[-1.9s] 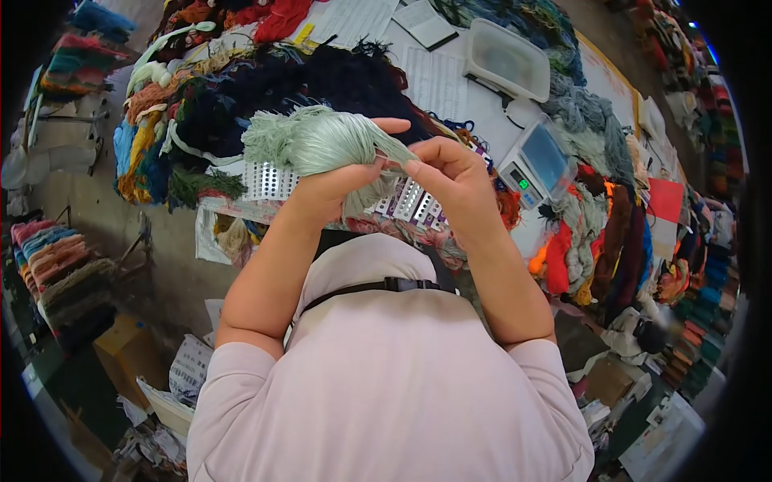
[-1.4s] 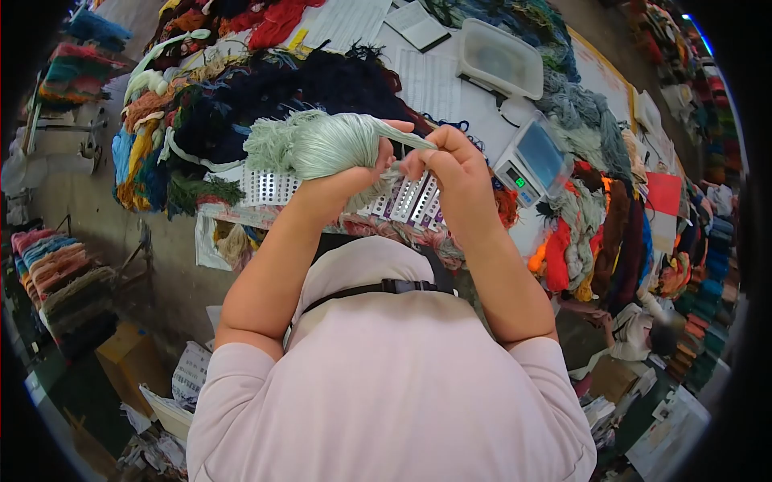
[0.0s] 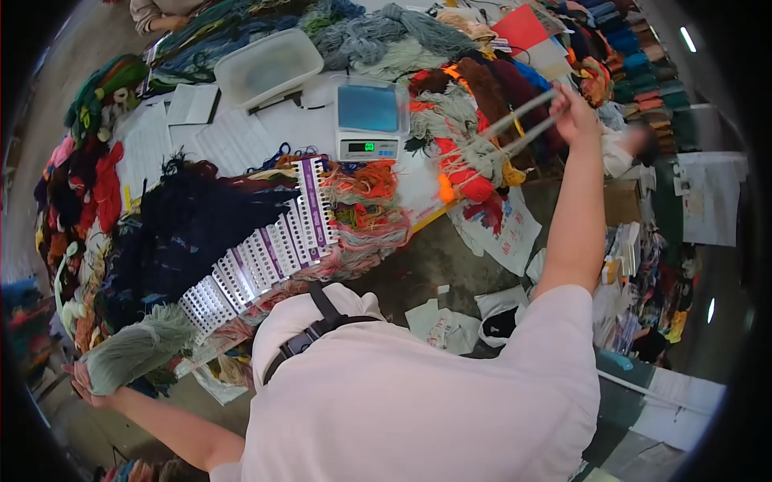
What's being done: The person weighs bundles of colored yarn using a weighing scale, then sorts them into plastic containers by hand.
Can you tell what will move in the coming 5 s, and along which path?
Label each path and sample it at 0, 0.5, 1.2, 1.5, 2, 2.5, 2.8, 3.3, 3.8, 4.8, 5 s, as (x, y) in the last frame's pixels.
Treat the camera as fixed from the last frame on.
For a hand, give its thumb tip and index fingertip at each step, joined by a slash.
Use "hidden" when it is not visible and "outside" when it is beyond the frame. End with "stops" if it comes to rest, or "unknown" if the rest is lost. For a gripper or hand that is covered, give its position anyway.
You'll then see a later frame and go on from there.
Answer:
large pale green yarn bundle: (135, 349) (204, 294) (222, 264) (224, 263) (217, 271) (186, 304) (172, 329) (162, 339) (172, 363) (152, 342) (150, 338)
thin bunch of pale green yarn: (507, 133) (426, 56) (373, 114) (374, 114) (374, 111) (248, 226) (207, 276) (193, 301) (203, 238) hidden hidden
left hand: (79, 377)/(68, 360) (163, 291)/(166, 289) (199, 254)/(201, 251) (200, 255)/(202, 256) (195, 270)/(202, 264) (166, 289)/(183, 246) (170, 321)/(171, 280) (174, 333)/(161, 283) (155, 355)/(144, 339) (163, 343)/(140, 287) (171, 333)/(142, 280)
right hand: (564, 84)/(556, 84) outside (405, 158)/(399, 160) (406, 143)/(402, 147) (403, 135)/(403, 139) (211, 286)/(204, 274) (206, 308)/(209, 303) (203, 329)/(208, 327) (185, 197)/(184, 214) (187, 328)/(187, 322) (183, 321)/(184, 318)

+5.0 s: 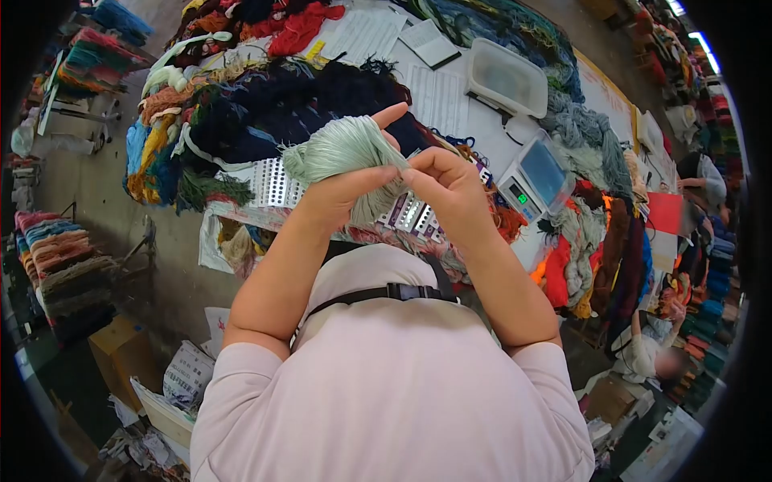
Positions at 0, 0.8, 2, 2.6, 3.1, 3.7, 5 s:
large pale green yarn bundle: (344, 154) (260, 171) (375, 164) (395, 167) (399, 164) (399, 156) (323, 151)
thin bunch of pale green yarn: hidden (535, 220) (599, 165) (540, 174) (539, 174) (545, 165) (409, 164)
left hand: (394, 174)/(398, 112) (166, 138)/(167, 145) (339, 133)/(344, 140) (369, 137)/(375, 141) (372, 139)/(373, 142) (391, 132)/(411, 123) (352, 167)/(379, 138)
right hand: (406, 177)/(402, 175) (617, 225)/(615, 232) (652, 167)/(648, 167) (531, 229)/(530, 228) (537, 214)/(542, 217) (537, 181)/(533, 181) (414, 182)/(411, 184)

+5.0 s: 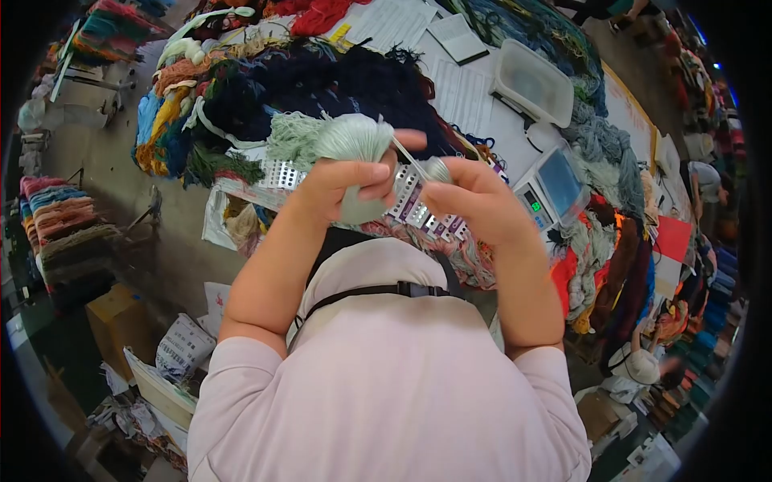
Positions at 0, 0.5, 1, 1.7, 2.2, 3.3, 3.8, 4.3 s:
large pale green yarn bundle: (344, 147) (331, 175) (320, 180) (343, 151) (349, 145) (265, 161) (212, 143) (380, 158)
thin bunch of pale green yarn: (434, 170) (475, 157) (449, 148) (396, 132) (406, 143) (584, 209) (645, 277) (651, 190)
left hand: (374, 168)/(405, 138) (313, 152)/(337, 117) (293, 160)/(321, 122) (357, 144)/(398, 96) (368, 147)/(410, 97) (155, 133)/(159, 114) (134, 109)/(154, 73) (329, 131)/(331, 134)
right hand: (437, 190)/(434, 191) (536, 96)/(509, 92) (388, 158)/(395, 158) (407, 166)/(406, 149) (402, 166)/(405, 162) (660, 229)/(656, 227) (697, 274)/(693, 273) (725, 202)/(718, 200)

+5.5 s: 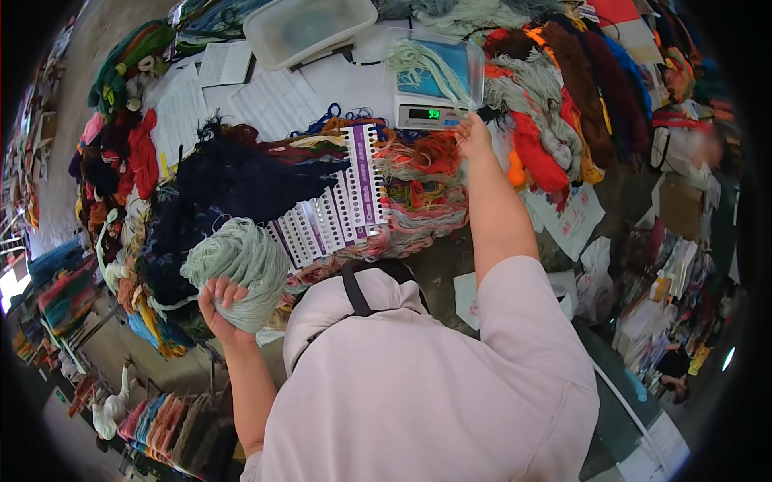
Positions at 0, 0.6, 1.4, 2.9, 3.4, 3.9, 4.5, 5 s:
large pale green yarn bundle: (239, 268) (209, 308) (193, 346) (189, 344) (189, 372) (189, 370) (183, 388) (178, 401)
thin bunch of pale green yarn: (427, 70) (403, 74) (209, 325) (200, 315) (206, 274) (206, 292) (192, 351) (160, 380)
left hand: (205, 289)/(210, 292) (204, 316)/(213, 295) (214, 345)/(198, 299) (218, 345)/(193, 296) (205, 384)/(207, 362) (164, 359)/(149, 343) (161, 379)/(149, 365) (166, 395)/(149, 379)
right hand: (470, 111)/(466, 117) (419, 97)/(423, 102) (233, 339)/(234, 334) (224, 328)/(227, 327) (282, 126)/(270, 142) (169, 265)/(179, 260) (205, 330)/(219, 333) (213, 354)/(202, 348)

